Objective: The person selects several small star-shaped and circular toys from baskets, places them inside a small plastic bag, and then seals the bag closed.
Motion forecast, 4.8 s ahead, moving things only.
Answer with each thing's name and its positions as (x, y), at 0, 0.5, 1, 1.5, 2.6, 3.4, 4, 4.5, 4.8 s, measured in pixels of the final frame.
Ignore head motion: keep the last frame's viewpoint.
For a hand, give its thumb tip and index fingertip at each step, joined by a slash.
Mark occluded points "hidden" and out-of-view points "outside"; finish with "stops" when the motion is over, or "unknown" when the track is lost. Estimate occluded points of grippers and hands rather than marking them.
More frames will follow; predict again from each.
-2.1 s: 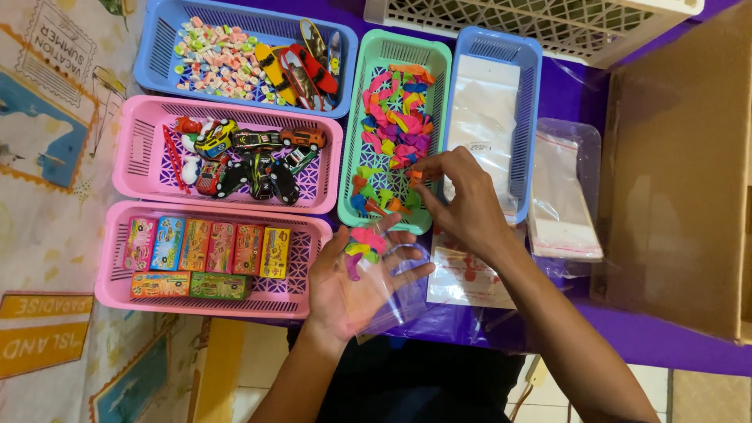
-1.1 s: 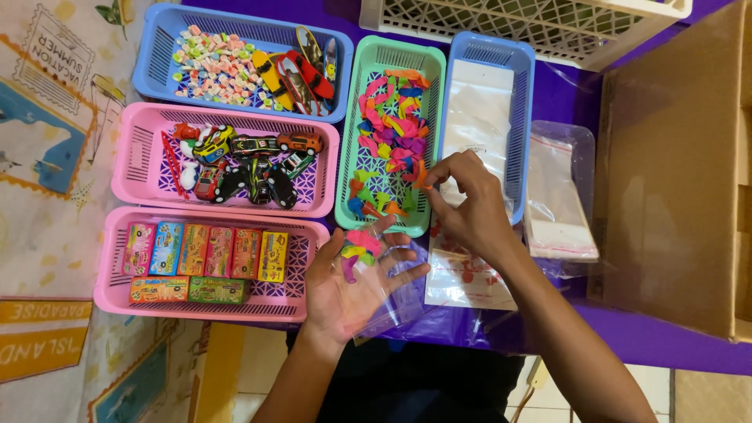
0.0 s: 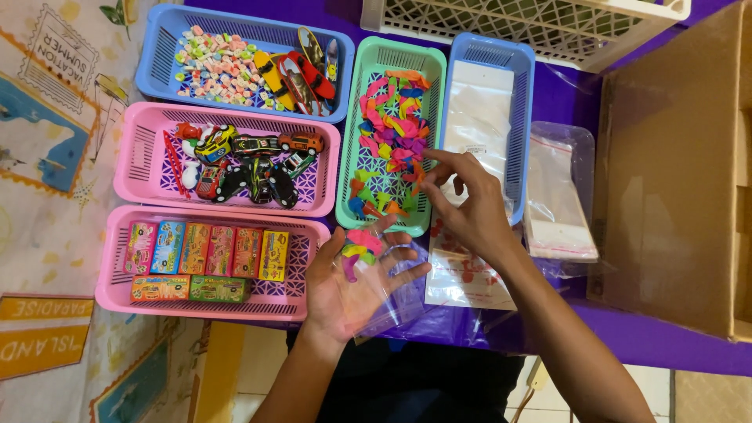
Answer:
small clear plastic bag with colorful balloons: (374, 275) (375, 274) (393, 281) (424, 296) (457, 326) (461, 328) (457, 326) (449, 322) (442, 318)
small orange plastic toy: (417, 181) (424, 183) (496, 241) (478, 357) (457, 363) (451, 348) (458, 348) (437, 330) (428, 326)
left hand: (336, 231)/(396, 216) (338, 224)/(398, 211) (364, 221)/(417, 224) (402, 228)/(452, 242) (430, 263)/(496, 269) (436, 265)/(503, 273) (440, 265)/(505, 270) (429, 260)/(496, 267) (419, 260)/(488, 265)
right hand: (421, 185)/(422, 154) (434, 188)/(433, 159) (498, 253)/(508, 229) (485, 371)/(485, 346) (466, 375)/(468, 354) (466, 355)/(462, 345) (474, 355)/(475, 351) (453, 373)/(449, 337) (449, 380)/(440, 329)

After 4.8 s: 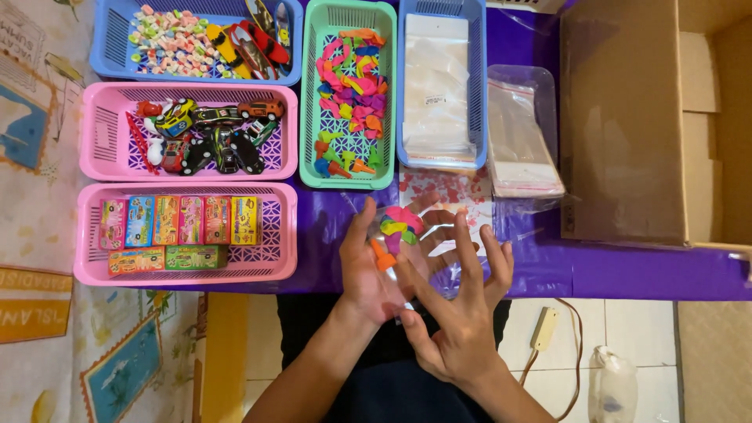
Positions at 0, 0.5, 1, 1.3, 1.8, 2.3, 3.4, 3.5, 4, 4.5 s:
small clear plastic bag with colorful balloons: (401, 253) (394, 256) (357, 238) (310, 200) (290, 184) (295, 176) (358, 222) (371, 227) (400, 253) (404, 254)
small orange plastic toy: (383, 257) (387, 236) (346, 220) (287, 184) (274, 168) (277, 164) (341, 203) (355, 208) (391, 231) (395, 231)
small orange plastic toy: (374, 123) (374, 123) (374, 123) (374, 123) (374, 123) (371, 125) (443, 199) (442, 243) (427, 269) (425, 240)
left hand: (372, 198)/(441, 197) (369, 200)/(434, 201) (324, 186)/(388, 177) (252, 153)/(312, 136) (243, 139)/(299, 124) (247, 134)/(311, 116) (306, 166)/(379, 157) (318, 169)/(395, 167) (361, 189)/(440, 195) (365, 189)/(445, 187)
right hand: (405, 305)/(396, 260) (400, 312)/(392, 248) (392, 308)/(377, 265) (404, 235)/(396, 226) (374, 123)/(376, 119) (379, 117)/(382, 127) (439, 209)/(444, 202) (439, 246)/(441, 246) (433, 271)/(440, 272) (414, 330)/(422, 252)

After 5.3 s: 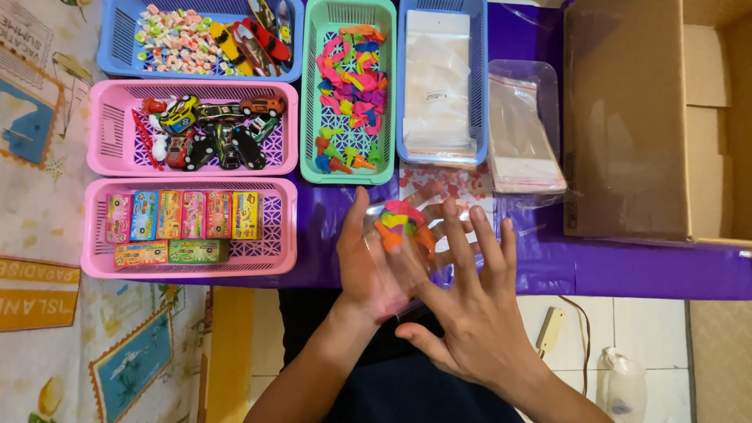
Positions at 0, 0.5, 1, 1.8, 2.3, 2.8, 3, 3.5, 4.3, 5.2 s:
small clear plastic bag with colorful balloons: (402, 249) (407, 250) (412, 251) (420, 255) (447, 259) (452, 260) (453, 253) (465, 255) (467, 262) (457, 298)
small orange plastic toy: (389, 239) (399, 231) (404, 228) (408, 250) (451, 277) (460, 266) (463, 260) (474, 265) (477, 270) (468, 311)
small orange plastic toy: (424, 239) (427, 236) (433, 234) (434, 237) (446, 247) (441, 246) (444, 247) (453, 247) (450, 263) (442, 298)
left hand: (364, 188)/(443, 188) (364, 187)/(446, 187) (374, 183)/(450, 184) (385, 248)/(423, 186) (450, 270)/(438, 238) (436, 251)/(437, 232) (431, 240)/(436, 237) (444, 251)/(444, 243) (454, 247)/(459, 236) (437, 273)/(446, 264)
right hand: (394, 335)/(392, 247) (416, 331)/(413, 246) (418, 327)/(433, 264) (443, 268)/(450, 270) (509, 226)/(492, 209) (472, 260)/(472, 252) (478, 247)/(471, 242) (496, 252)/(486, 251) (494, 248)/(483, 245) (498, 271)/(496, 264)

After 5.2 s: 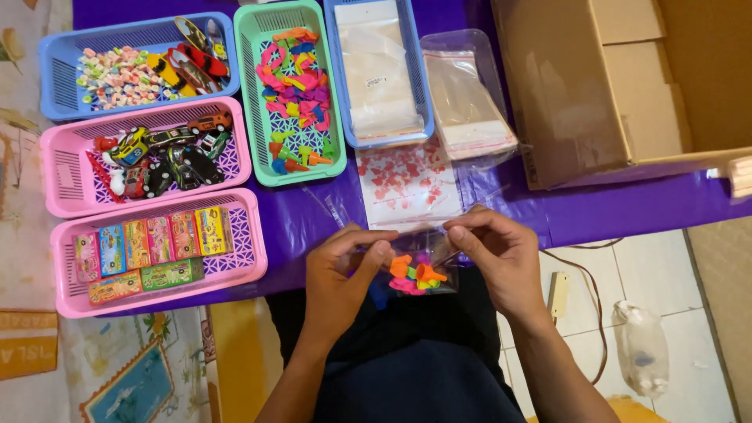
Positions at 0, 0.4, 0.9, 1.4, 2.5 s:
small clear plastic bag with colorful balloons: (415, 263) (419, 318) (416, 332) (416, 329) (422, 332)
small orange plastic toy: (428, 274) (432, 331) (429, 348) (425, 344) (436, 347)
small orange plastic toy: (399, 266) (401, 327) (399, 345) (398, 343) (407, 342)
left hand: (388, 242)/(396, 232) (382, 289)/(395, 287) (378, 312)/(392, 311) (379, 322)/(386, 315) (377, 317)/(380, 311)
right hand: (452, 231)/(449, 224) (452, 280)/(447, 274) (455, 293)/(450, 289) (459, 299)/(452, 299) (461, 304)/(457, 296)

